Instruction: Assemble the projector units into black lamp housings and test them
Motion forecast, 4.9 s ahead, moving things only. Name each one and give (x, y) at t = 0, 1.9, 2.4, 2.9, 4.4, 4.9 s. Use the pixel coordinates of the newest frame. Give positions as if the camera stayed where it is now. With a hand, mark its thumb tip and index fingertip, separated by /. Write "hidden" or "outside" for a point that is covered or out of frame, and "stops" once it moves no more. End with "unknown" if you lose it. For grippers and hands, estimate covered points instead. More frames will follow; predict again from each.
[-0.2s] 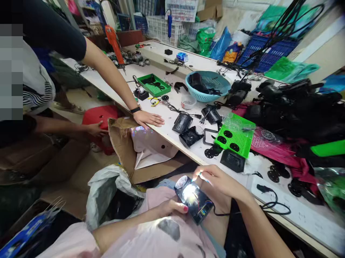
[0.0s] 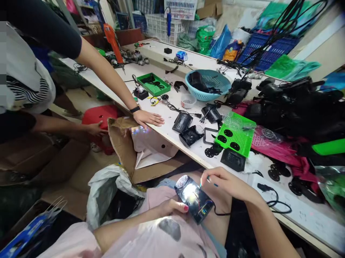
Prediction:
lit projector unit in black half housing with cord: (194, 199) (184, 192) hidden hidden (226, 166) (225, 166)
clear faceted lens disc: hidden (232, 122) (225, 119) (228, 119) (231, 152) (229, 153)
left hand: (188, 210)/(197, 202) (182, 170)/(195, 179) unknown
right hand: (209, 176)/(203, 184) (233, 124)/(235, 123) (223, 118)/(226, 116) (225, 121)/(227, 118) (232, 152)/(236, 148) (230, 155)/(235, 148)

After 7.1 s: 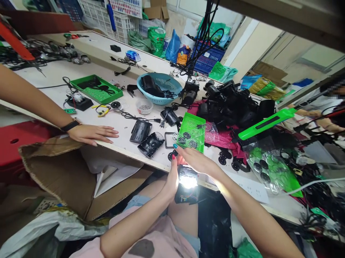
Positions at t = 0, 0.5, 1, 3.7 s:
lit projector unit in black half housing with cord: (188, 185) (170, 199) (154, 212) (144, 222)
right hand: (171, 154)/(176, 161) (173, 160)/(170, 163) (161, 171)/(159, 179) unknown

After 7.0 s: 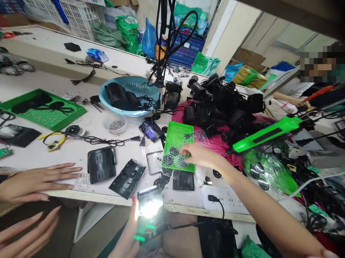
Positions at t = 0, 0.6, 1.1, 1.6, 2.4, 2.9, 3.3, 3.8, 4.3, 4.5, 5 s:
lit projector unit in black half housing with cord: (151, 213) (152, 212) (149, 214) (145, 225) (149, 221) (148, 225) (142, 235) (160, 225) (174, 210) (174, 206) (175, 200)
clear faceted lens disc: (182, 157) (184, 144) hidden hidden hidden hidden hidden hidden hidden hidden hidden
clear faceted lens disc: hidden hidden hidden hidden (168, 161) (134, 178) hidden hidden hidden hidden hidden
left hand: (136, 196)/(156, 200) (140, 193)/(161, 197) (139, 194)/(163, 199) (59, 202)/(68, 197) (110, 189)/(111, 182) (111, 190)/(127, 175) (72, 222)/(105, 210) (142, 202)/(169, 206) (160, 191)/(178, 190) (163, 199)/(173, 193) (169, 207)/(172, 192)
right hand: (185, 160)/(179, 155) (185, 151)/(181, 139) (184, 161)/(187, 158) unknown

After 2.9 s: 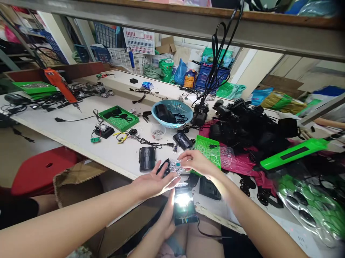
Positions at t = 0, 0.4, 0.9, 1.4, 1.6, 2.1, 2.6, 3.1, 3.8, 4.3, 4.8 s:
lit projector unit in black half housing with cord: (184, 205) (185, 203) (192, 209) (204, 202) (205, 197) (205, 194) (206, 193) (204, 192) (203, 195) (203, 194) (199, 192)
left hand: (162, 171)/(168, 166) (146, 180)/(163, 178) (179, 187)/(199, 199) (193, 183)/(207, 189) (197, 187)/(204, 187) (201, 197)/(202, 187) (209, 206)/(203, 184) (206, 202)/(201, 184) (202, 201)/(201, 188) (201, 196)/(201, 193) (189, 186)/(198, 187)
right hand: (180, 164)/(179, 161) (179, 167)/(174, 166) (242, 223)/(234, 224) (241, 232)/(235, 231) (218, 228)/(217, 216) (228, 241)/(221, 222) (220, 218)/(214, 221) (227, 225)/(223, 231) (218, 218)/(214, 225) (216, 218)/(207, 209) (215, 220)/(206, 203)

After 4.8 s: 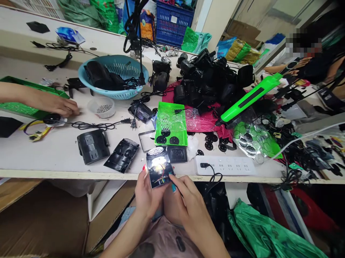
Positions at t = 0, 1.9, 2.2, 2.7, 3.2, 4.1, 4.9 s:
lit projector unit in black half housing with cord: (160, 167) (179, 150) (160, 165) (155, 171) (156, 170) (160, 175) (157, 175)
black housing cover with bracket: (93, 146) (93, 146) (93, 146) (93, 146) (93, 146) (92, 150) (121, 141)
left hand: (147, 165)/(159, 161) (176, 148)/(176, 137) (153, 159)/(161, 154) (145, 165)/(157, 164) (148, 166)/(156, 161) (146, 168)/(164, 168) (146, 168)/(158, 164)
right hand: (176, 189)/(167, 175) (249, 163)/(237, 168) (221, 156)/(214, 160) (175, 135)/(169, 136) (182, 114)/(177, 115) (83, 169)/(66, 139) (117, 167)/(90, 125)

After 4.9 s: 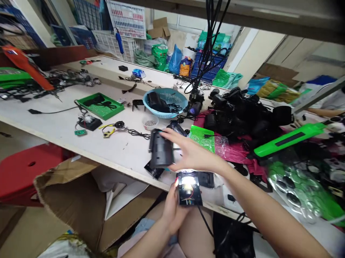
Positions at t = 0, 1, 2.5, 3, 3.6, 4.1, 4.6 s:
lit projector unit in black half housing with cord: (189, 188) (203, 195) (211, 208) (215, 207) (194, 183) (197, 182) (185, 203)
black housing cover with bracket: (161, 150) (203, 191) (209, 207) (211, 207) (188, 181) (190, 178) (179, 199)
left hand: (180, 178)/(191, 178) (191, 182)/(198, 176) (217, 212)/(209, 193) (227, 216)/(212, 195) (195, 177)/(194, 177) (199, 176)/(196, 175) (190, 199)/(180, 190)
right hand: (169, 169)/(160, 134) (216, 216)/(203, 175) (229, 190)/(223, 165) (217, 191)/(206, 172) (214, 202)/(212, 201) (216, 207)/(208, 199) (294, 149)/(303, 141)

